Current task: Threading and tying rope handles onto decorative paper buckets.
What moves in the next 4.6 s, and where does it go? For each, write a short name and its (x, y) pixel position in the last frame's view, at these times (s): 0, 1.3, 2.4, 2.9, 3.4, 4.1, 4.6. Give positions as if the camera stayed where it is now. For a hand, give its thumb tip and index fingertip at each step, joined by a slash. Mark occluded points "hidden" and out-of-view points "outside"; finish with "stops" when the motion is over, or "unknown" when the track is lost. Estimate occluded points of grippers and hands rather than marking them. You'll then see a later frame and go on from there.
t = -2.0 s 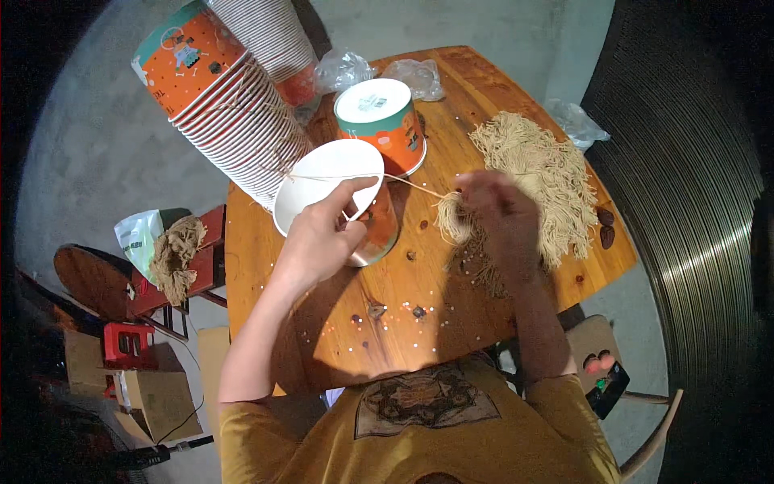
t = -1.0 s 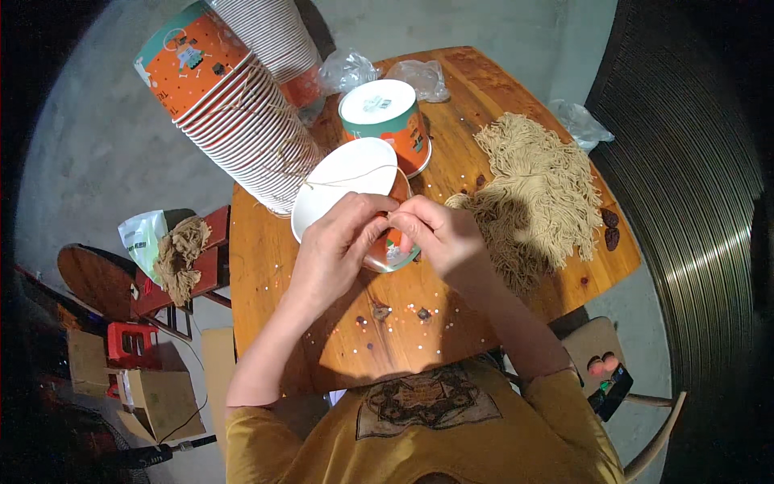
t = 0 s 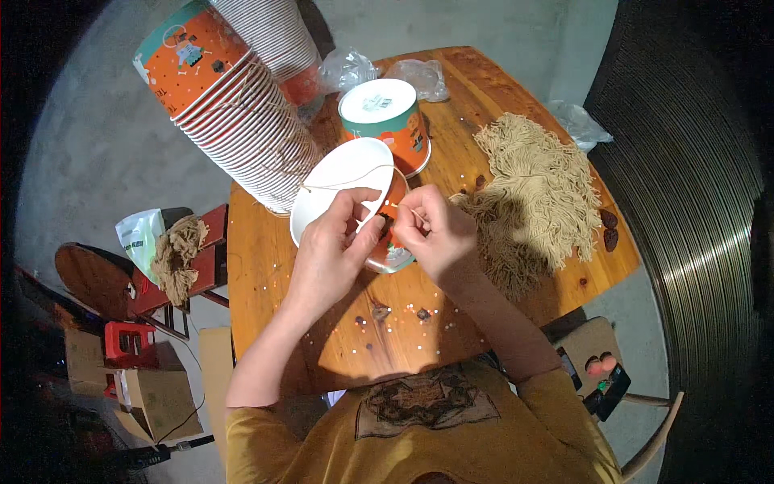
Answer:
orange paper bucket: (356, 201) (369, 210) (371, 208) (374, 208) (377, 210) (379, 210) (384, 210)
beige rope strand: (387, 167) (405, 189) (357, 195) (355, 195) (366, 188) (378, 189) (380, 186)
left hand: (376, 222)/(372, 198) (405, 202)/(398, 210) (430, 204)/(437, 204) (431, 208)/(437, 207) (431, 211)/(441, 212) (436, 209)/(437, 211) (433, 216)/(435, 205)
right hand: (399, 217)/(410, 209) (430, 230)/(435, 233) (435, 210)/(437, 207) (419, 207)/(421, 196) (431, 191)/(435, 187) (445, 212)/(453, 205) (447, 218)/(452, 213)

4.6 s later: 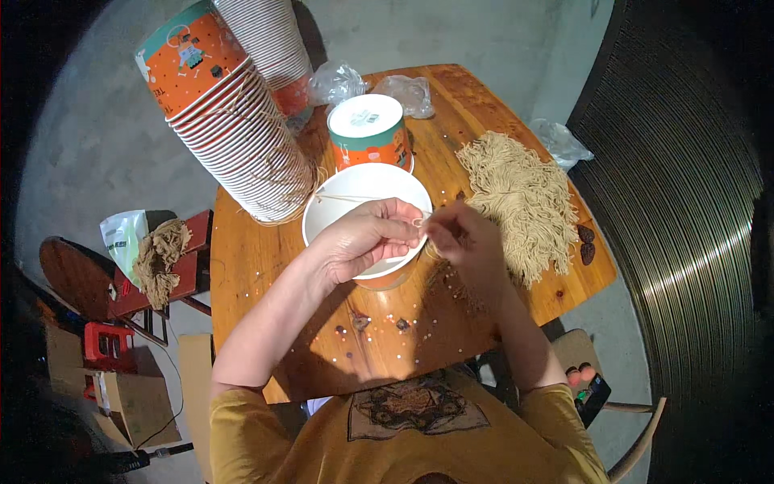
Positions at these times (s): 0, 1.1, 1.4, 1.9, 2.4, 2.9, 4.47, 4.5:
beige rope strand: (365, 198) (354, 201) (351, 201) (349, 198) (354, 201) (349, 200) stops
left hand: (415, 229)/(417, 218) (410, 223)/(406, 203) (408, 224)/(407, 201) (399, 227)/(401, 210) (408, 226)/(401, 226) (411, 228)/(408, 217) (415, 220)/(405, 210) (415, 221)/(406, 211)

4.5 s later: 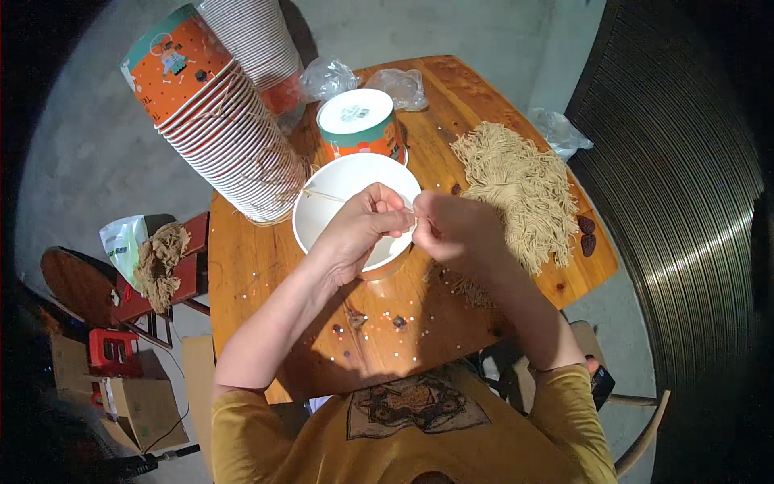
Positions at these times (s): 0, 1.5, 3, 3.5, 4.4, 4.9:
beige rope strand: (337, 198) (343, 201) (350, 203) (351, 201) (364, 185) (363, 199)
left hand: (409, 216)/(399, 206) (415, 220)/(405, 206) (408, 225)/(411, 218) (410, 224)/(411, 218) (409, 212)/(401, 201) (406, 237)/(388, 222)
right hand: (421, 221)/(425, 210) (424, 215)/(428, 215) (429, 199)/(426, 208) (434, 201)/(431, 204) (427, 221)/(432, 211) (444, 220)/(446, 211)

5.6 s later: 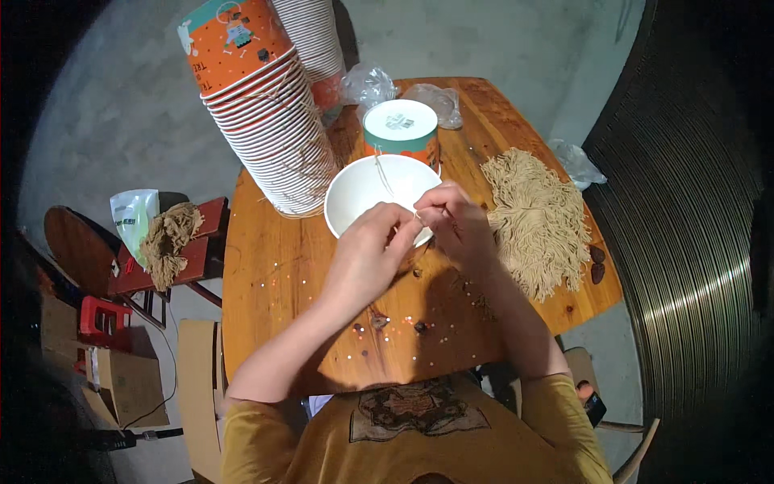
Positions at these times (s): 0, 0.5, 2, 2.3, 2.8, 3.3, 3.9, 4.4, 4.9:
orange paper bucket: (385, 209) (387, 203) outside (217, 10) (229, 35) stops
beige rope strand: (393, 197) (431, 205) outside hidden hidden hidden hidden hidden hidden
orange paper bucket: (400, 133) (400, 133) (400, 133) (400, 133) (400, 133) (393, 150) (421, 130) (522, 113) (474, 167)
orange paper bucket: hidden hidden hidden hidden hidden hidden (404, 181) (403, 120) (404, 127)
left hand: (415, 229)/(405, 227) (391, 251)/(393, 242) unknown
right hand: (426, 211)/(425, 203) (454, 198)/(457, 193) unknown

